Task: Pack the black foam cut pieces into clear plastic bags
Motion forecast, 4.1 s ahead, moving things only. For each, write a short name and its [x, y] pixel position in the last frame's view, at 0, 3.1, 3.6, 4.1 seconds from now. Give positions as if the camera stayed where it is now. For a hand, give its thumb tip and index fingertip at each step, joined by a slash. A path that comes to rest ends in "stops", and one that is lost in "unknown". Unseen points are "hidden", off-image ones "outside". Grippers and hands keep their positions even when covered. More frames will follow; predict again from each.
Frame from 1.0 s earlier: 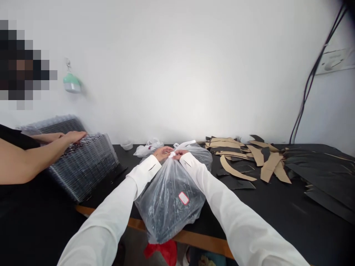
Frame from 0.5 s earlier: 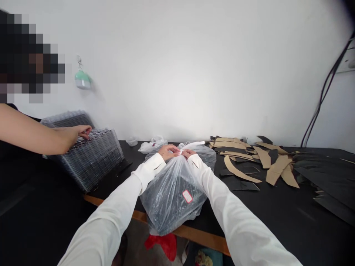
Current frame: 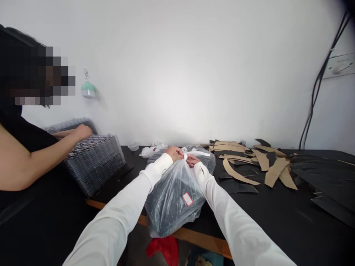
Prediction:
left hand: [184, 154]/[182, 153] [181, 154]/[180, 152] [184, 152]/[183, 151] [184, 146]/[184, 146]

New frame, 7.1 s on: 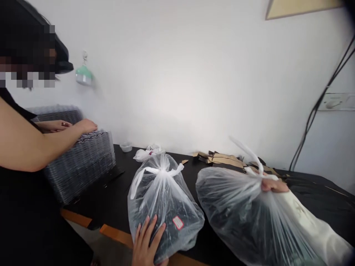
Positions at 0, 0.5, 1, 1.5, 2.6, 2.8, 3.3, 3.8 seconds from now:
clear plastic bag of black foam with red-edged label: [165, 211] [169, 212] [173, 213] [178, 214] [186, 212] [182, 211] [181, 204] [179, 200]
knotted clear plastic bag of black foam: hidden [186, 155] [188, 158] [192, 160] stops

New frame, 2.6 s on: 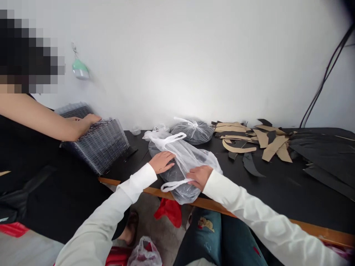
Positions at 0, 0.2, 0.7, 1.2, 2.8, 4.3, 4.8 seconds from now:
clear plastic bag of black foam with red-edged label: [186, 170] [182, 168] [183, 166] [180, 162] [188, 176] [183, 171] [183, 171]
curved black foam piece: hidden hidden hidden hidden [172, 162] [185, 164] [171, 150]
left hand: [175, 165]/[178, 160] [177, 167]/[179, 165] [150, 184]/[151, 176] [146, 154]/[144, 138] [150, 147]/[140, 135] [168, 165]/[167, 163] [151, 138]/[156, 132]
right hand: [187, 182]/[189, 181] [192, 190]/[195, 185] [226, 159]/[229, 151] [185, 185]/[179, 166] [190, 207]/[184, 194] [205, 163]/[202, 162] [188, 161]/[184, 158]

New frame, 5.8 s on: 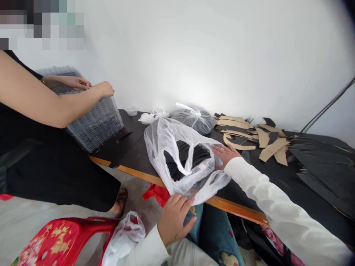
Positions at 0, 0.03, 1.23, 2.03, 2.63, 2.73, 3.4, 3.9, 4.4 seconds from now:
clear plastic bag of black foam with red-edged label: [186, 159] [186, 158] [172, 144] [171, 142] [169, 144] [169, 141] [171, 144] [169, 141] [171, 140]
left hand: [195, 216]/[195, 200] [195, 216]/[195, 199] [148, 159]/[153, 166] [144, 129]/[142, 124] [144, 157]/[149, 146] [152, 167]/[155, 156] [166, 183]/[168, 170] [163, 169]/[167, 165] [196, 159]/[199, 145]
right hand: [215, 166]/[207, 150] [215, 166]/[208, 150] [198, 140]/[198, 139] [171, 131]/[170, 128] [191, 133]/[185, 130] [199, 136]/[192, 132] [201, 161]/[194, 159] [194, 154]/[190, 152] [223, 184]/[223, 170]

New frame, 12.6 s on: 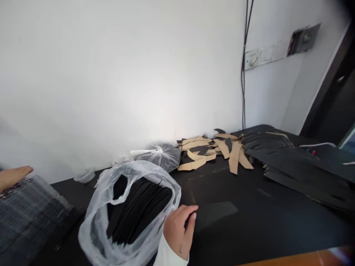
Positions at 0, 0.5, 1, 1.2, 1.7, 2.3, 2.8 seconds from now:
long black foam strip: [215, 213] [244, 251] [244, 251] [244, 251] [219, 227] [216, 222] [227, 223]

